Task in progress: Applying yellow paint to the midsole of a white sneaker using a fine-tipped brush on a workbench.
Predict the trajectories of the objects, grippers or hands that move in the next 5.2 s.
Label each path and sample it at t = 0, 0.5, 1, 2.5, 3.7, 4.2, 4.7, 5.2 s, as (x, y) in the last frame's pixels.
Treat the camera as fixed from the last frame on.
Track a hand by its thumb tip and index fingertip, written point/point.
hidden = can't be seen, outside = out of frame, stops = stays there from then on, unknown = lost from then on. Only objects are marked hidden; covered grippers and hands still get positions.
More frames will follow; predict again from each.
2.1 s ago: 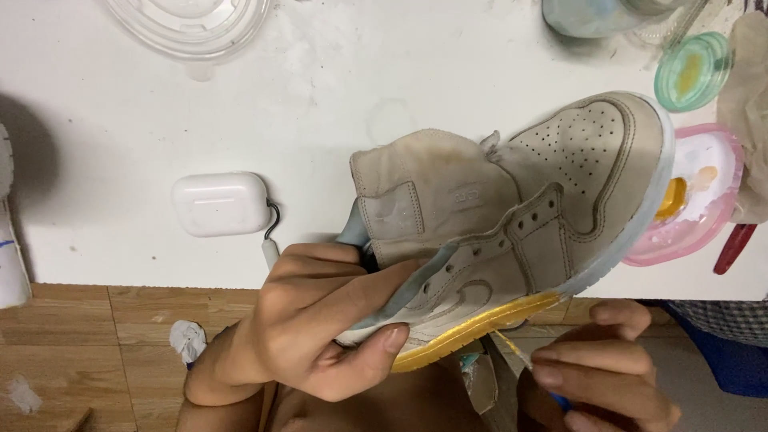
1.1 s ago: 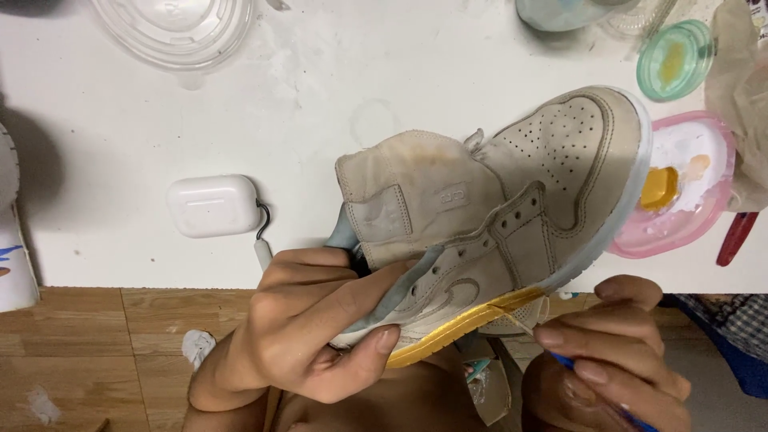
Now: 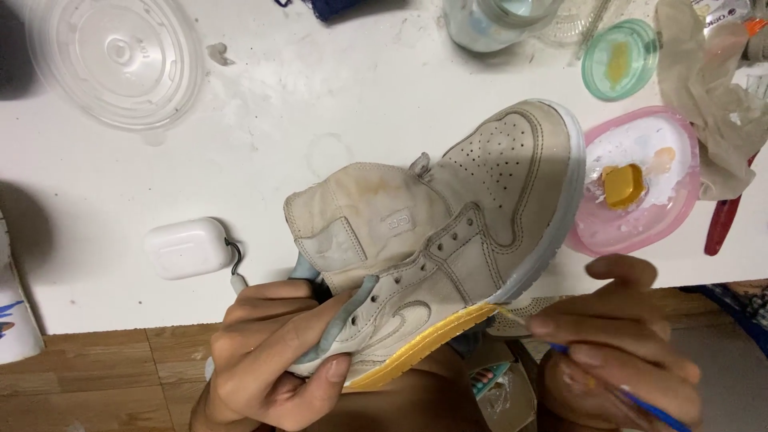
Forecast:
fine blue-handled paintbrush: (594, 370) (592, 378) (570, 382) (546, 389) (540, 389) (530, 390) (538, 391) (555, 380)
left hand: (346, 355)/(354, 290) (356, 361)/(365, 300) (360, 368)/(368, 304) stops
right hand: (576, 361)/(590, 359) (548, 370)/(572, 351) (549, 380)/(561, 375) (535, 389)/(533, 383) (524, 384)/(524, 373) (522, 401)/(531, 389) (540, 417)/(551, 402) (552, 394)/(567, 383)

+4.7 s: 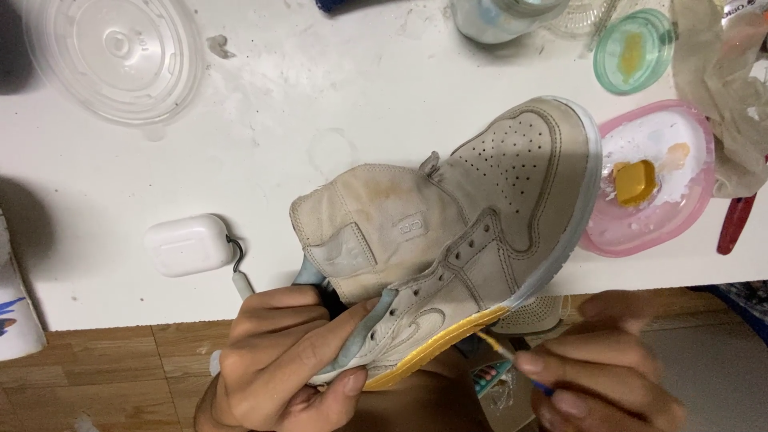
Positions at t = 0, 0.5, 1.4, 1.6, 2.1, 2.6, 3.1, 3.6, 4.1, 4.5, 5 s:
off-white sneaker with yellow-painted sole: (446, 246) (447, 246) (447, 246) (447, 244) (438, 240) (366, 253) (365, 258) (375, 255) (374, 226) (368, 209) (372, 191)
fine blue-handled paintbrush: (546, 389) (563, 377) (553, 390) (577, 373) (719, 331) (744, 266) (746, 309) outside outside outside (581, 315)
left hand: (360, 370)/(372, 299) (359, 366)/(372, 300) (359, 368)/(373, 296) (361, 370)/(372, 299) (344, 342)/(352, 286) (291, 322)/(293, 276) (336, 342)/(329, 314) (348, 353)/(345, 319) (321, 335)/(316, 295) (303, 337)/(303, 278) (280, 336)/(295, 270)
right hand: (547, 415)/(559, 399) (560, 391)/(576, 381) (552, 409)/(573, 398) (582, 390)/(590, 377) outside/(716, 339) outside/(742, 306) outside/(756, 302) outside/(764, 298) (752, 245)/(735, 243) outside (602, 321)/(568, 313)

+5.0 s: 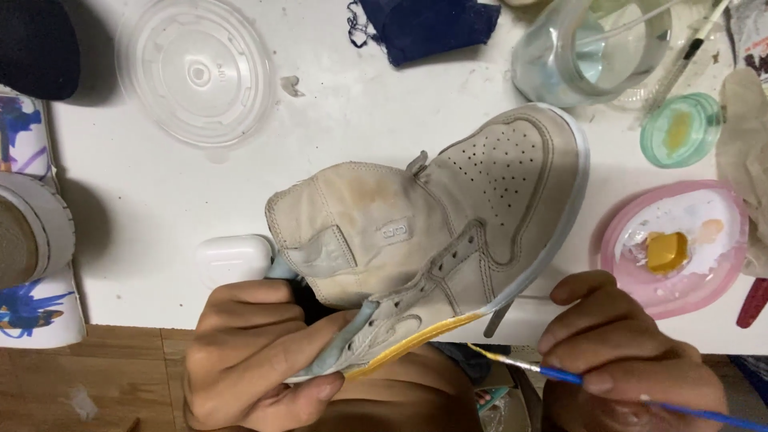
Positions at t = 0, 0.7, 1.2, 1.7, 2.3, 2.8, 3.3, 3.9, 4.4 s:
fine blue-handled paintbrush: (618, 391) (560, 364) (546, 362) (560, 361) (556, 366) (557, 364) (559, 366) (549, 373) (556, 373)
right hand: (640, 403)/(603, 384) (599, 384)/(576, 362) (589, 386)/(565, 367) (608, 379)/(585, 358) (593, 387)/(574, 365) (600, 383)/(578, 364) (598, 389)/(578, 366) (565, 387)/(562, 368) (586, 398)/(569, 370)

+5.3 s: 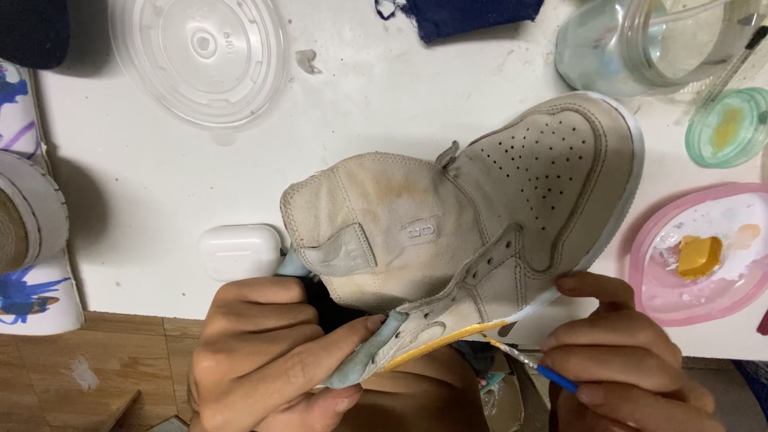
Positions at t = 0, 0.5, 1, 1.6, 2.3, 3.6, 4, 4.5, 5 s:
right hand: (617, 413)/(594, 394) (603, 408)/(582, 392) (596, 403)/(588, 393) (594, 404)/(587, 394) (619, 411)/(594, 399) (626, 414)/(603, 398) (605, 405)/(591, 396) (641, 415)/(600, 397) (655, 421)/(601, 395)

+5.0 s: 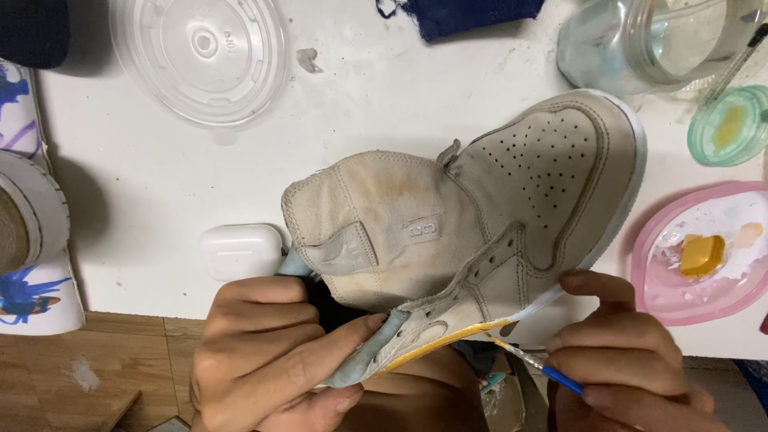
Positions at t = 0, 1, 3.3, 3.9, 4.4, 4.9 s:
fine blue-handled paintbrush: (581, 390) (566, 394) outside outside (675, 395) (676, 394)
right hand: (658, 420)/(603, 394) (597, 396)/(581, 402) outside outside (722, 420)/(667, 392) (708, 415)/(658, 382)

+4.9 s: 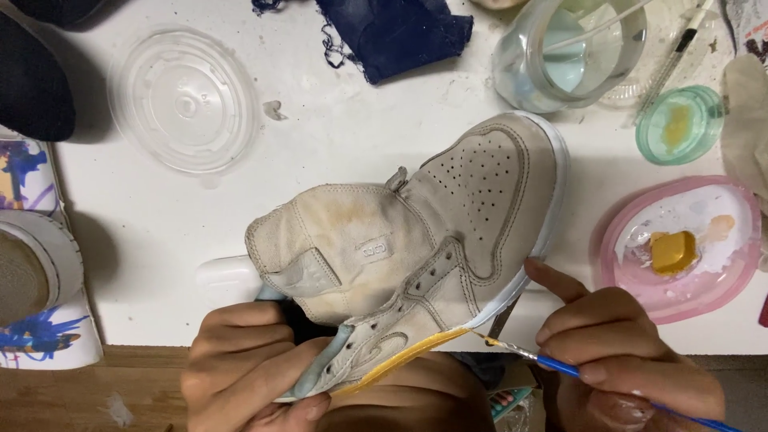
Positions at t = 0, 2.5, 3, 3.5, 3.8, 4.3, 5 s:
off-white sneaker with yellow-painted sole: (408, 258) hidden hidden (338, 255) (374, 261) (413, 264) (416, 263)
fine blue-handled paintbrush: (612, 384) outside outside outside outside (635, 380) (574, 377)
right hand: (636, 402)/(600, 374) outside/(750, 320) outside/(765, 317) outside outside (600, 386)/(593, 369) (588, 396)/(562, 373)

